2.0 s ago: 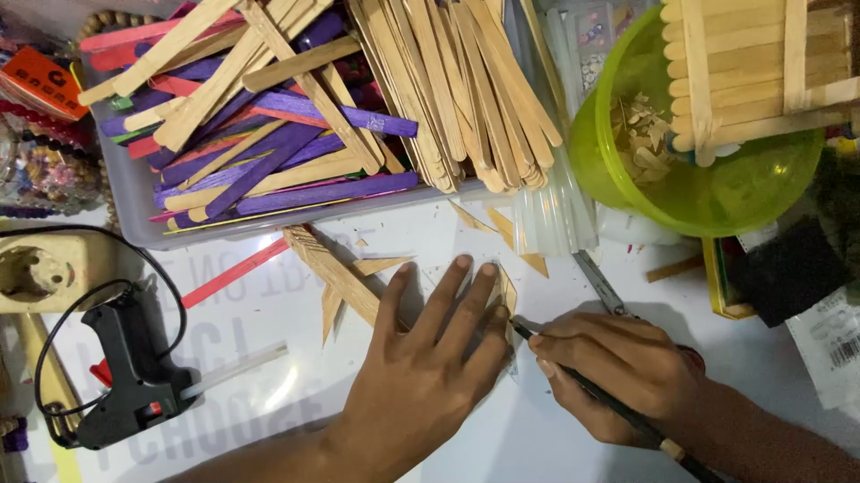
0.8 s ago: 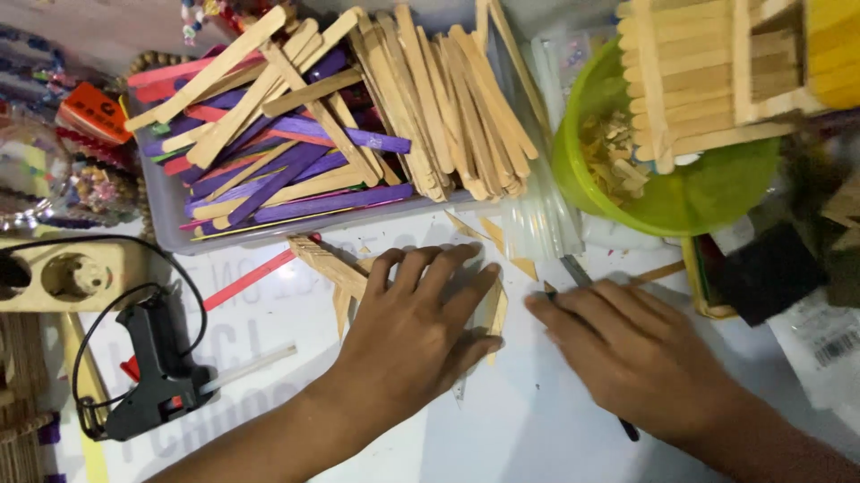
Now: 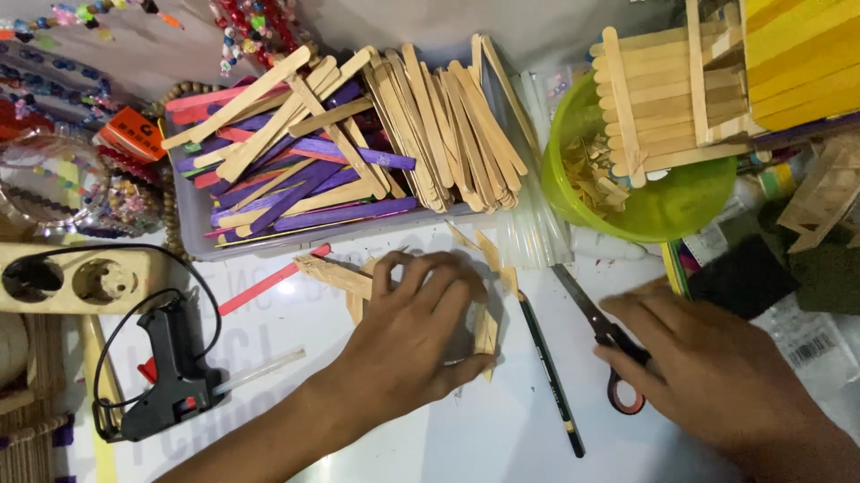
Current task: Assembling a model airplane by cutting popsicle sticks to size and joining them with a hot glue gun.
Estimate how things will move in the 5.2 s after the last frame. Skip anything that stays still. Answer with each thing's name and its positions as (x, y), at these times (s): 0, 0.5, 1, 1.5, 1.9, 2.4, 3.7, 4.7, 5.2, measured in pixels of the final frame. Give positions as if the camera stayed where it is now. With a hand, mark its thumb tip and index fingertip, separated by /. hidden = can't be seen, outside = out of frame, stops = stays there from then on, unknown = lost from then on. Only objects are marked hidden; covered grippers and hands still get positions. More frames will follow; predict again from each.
black and red scissors: (602, 329) (594, 331) (631, 352) (538, 331) (486, 348) stops
pointed popsicle stick piece: (484, 331) (475, 316) (459, 295) (438, 271) (456, 294) (465, 304) stops
left hand: (492, 360)/(474, 296) (476, 325)/(462, 275) (459, 307)/(450, 292) (442, 305)/(446, 276) (468, 327)/(463, 321) (476, 337)/(461, 339) (476, 331)/(459, 338) (479, 332)/(468, 338) (477, 333)/(466, 340)
right hand: (601, 355)/(607, 312) (636, 397)/(598, 330) (678, 404)/(649, 334) (543, 420)/(540, 312) (508, 451)/(475, 335) (515, 455)/(476, 338) (505, 458)/(473, 345) (501, 463)/(483, 363) (503, 458)/(478, 359)

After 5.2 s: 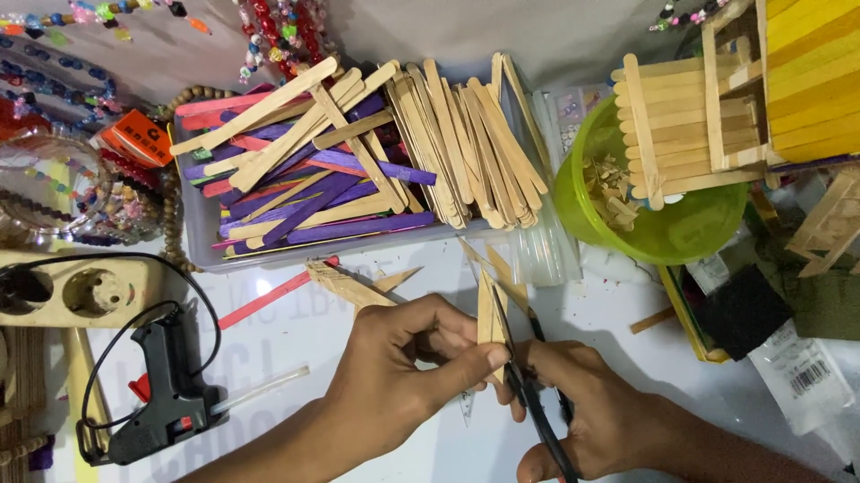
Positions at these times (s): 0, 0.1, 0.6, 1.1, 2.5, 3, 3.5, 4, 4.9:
pointed popsicle stick piece: (490, 323) (490, 323) (490, 325) (490, 328) (491, 346) (496, 346) (496, 347) (496, 350) (499, 356)
left hand: (504, 354)/(491, 360) (505, 353)/(490, 361) (504, 355)/(485, 361) (502, 358)/(487, 361) (489, 348)/(472, 367) (494, 350)/(481, 369) (495, 351)/(482, 367) (495, 355)/(484, 372) (498, 361)/(478, 376)
right hand: (526, 481)/(492, 377) (526, 482)/(495, 381) (524, 481)/(505, 390) outside/(504, 384) outside/(505, 402) outside/(506, 415) (526, 479)/(508, 413) outside/(491, 387) outside/(493, 389)

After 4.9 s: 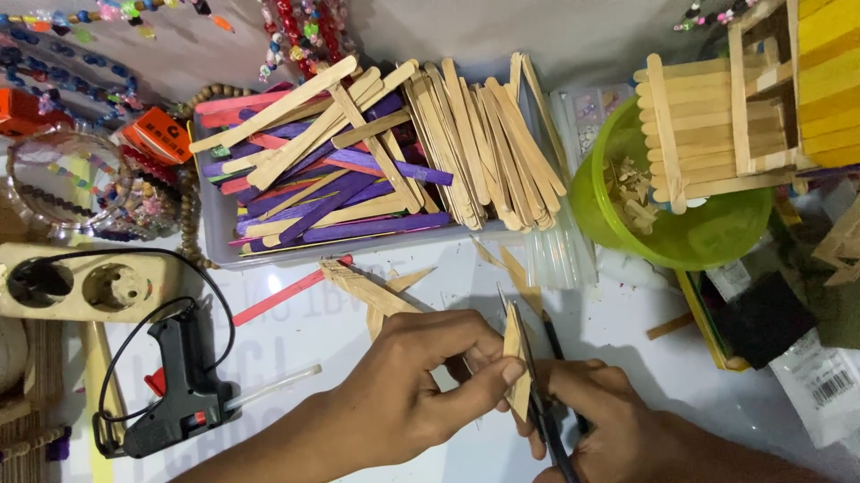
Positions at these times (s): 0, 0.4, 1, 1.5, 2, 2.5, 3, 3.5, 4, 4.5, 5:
pointed popsicle stick piece: (516, 360) (515, 359) (518, 365) (527, 378) (525, 377) (524, 377) (521, 376) (520, 388) stops
left hand: (515, 365)/(494, 379) (515, 365)/(494, 380) (519, 373)/(497, 383) (529, 387)/(512, 396) (528, 386)/(504, 395) (527, 385)/(509, 392) (520, 363)/(500, 374) (520, 362)/(505, 383) stops
right hand: outside/(506, 393) outside/(517, 409) (525, 482)/(524, 417) (532, 466)/(527, 426) outside/(536, 437) (515, 480)/(529, 424) (539, 482)/(534, 427) (512, 471)/(529, 429) (518, 476)/(522, 425) outside/(509, 394) outside/(519, 406)

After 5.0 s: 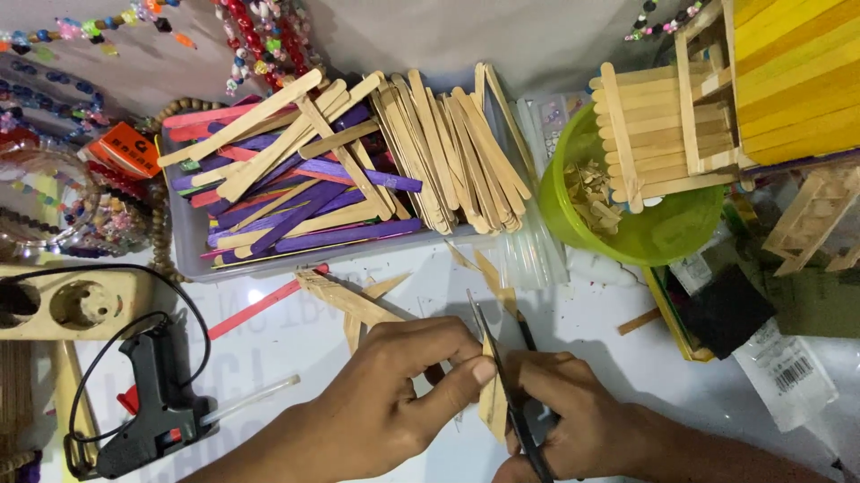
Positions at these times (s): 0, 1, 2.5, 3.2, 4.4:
black and red scissors: (507, 392) (518, 399) (523, 403) (537, 390) (495, 414)
pointed popsicle stick piece: (492, 392) (503, 406) (506, 415) (518, 418) (446, 363)
left hand: (490, 363)/(477, 383) (505, 382)/(485, 401) (510, 391)/(493, 422) (519, 398)/(503, 414) (424, 368)/(431, 355)
right hand: outside/(494, 405) (493, 464)/(494, 404) (514, 479)/(501, 428) (518, 481)/(502, 390) (531, 440)/(527, 392)

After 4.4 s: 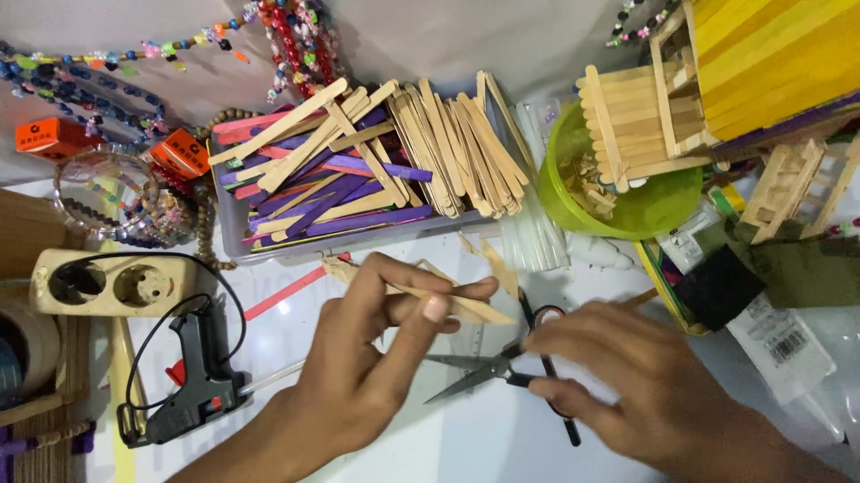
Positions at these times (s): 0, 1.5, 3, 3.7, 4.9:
pointed popsicle stick piece: (454, 305) (406, 354) (520, 363) (548, 352) (511, 351)
popsicle stick airplane body: (352, 274) (352, 274) (442, 310) (437, 310) (458, 343)
left hand: (435, 307)/(441, 299) (405, 376)/(404, 375) (483, 372)/(456, 288) (456, 337)/(426, 298) (492, 359)/(480, 319)
right hand: (533, 390)/(528, 350) (456, 351)/(452, 313) (516, 346)/(514, 312) (549, 341)/(567, 320) (516, 340)/(547, 306)

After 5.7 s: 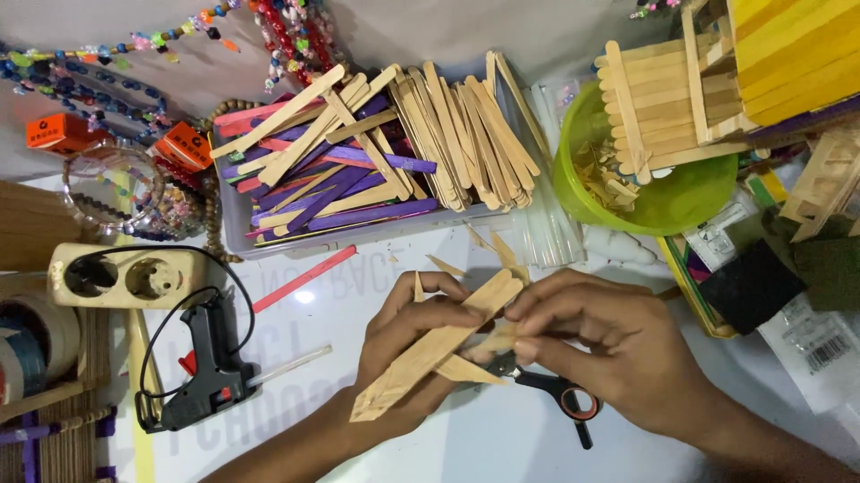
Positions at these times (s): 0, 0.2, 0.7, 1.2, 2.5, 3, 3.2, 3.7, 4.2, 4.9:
pointed popsicle stick piece: (500, 339) (504, 335) (518, 331) (505, 348) (543, 362) (561, 367) (563, 352) (587, 336) (555, 344) (497, 373)
popsicle stick airplane body: (437, 345) (449, 333) (442, 309) (446, 330) (460, 391) (471, 403) (478, 400) (500, 384) (483, 376) (467, 380)
left hand: (477, 361)/(475, 316) (478, 362)/(475, 294) (453, 326)/(460, 304) (472, 355)/(475, 326) (492, 382)/(492, 369) (492, 410)/(499, 391) (490, 458)/(512, 370) (433, 387)/(502, 351) (496, 395)/(503, 367) (452, 381)/(471, 363)
right hand: (524, 347)/(521, 338) (526, 333)/(509, 320) (560, 334)/(561, 327) (535, 346)/(539, 334) (549, 380)/(508, 371) (549, 391)/(526, 388) (549, 364)/(537, 374) (565, 364)/(550, 354) (538, 362)/(517, 362) (503, 370)/(492, 365)

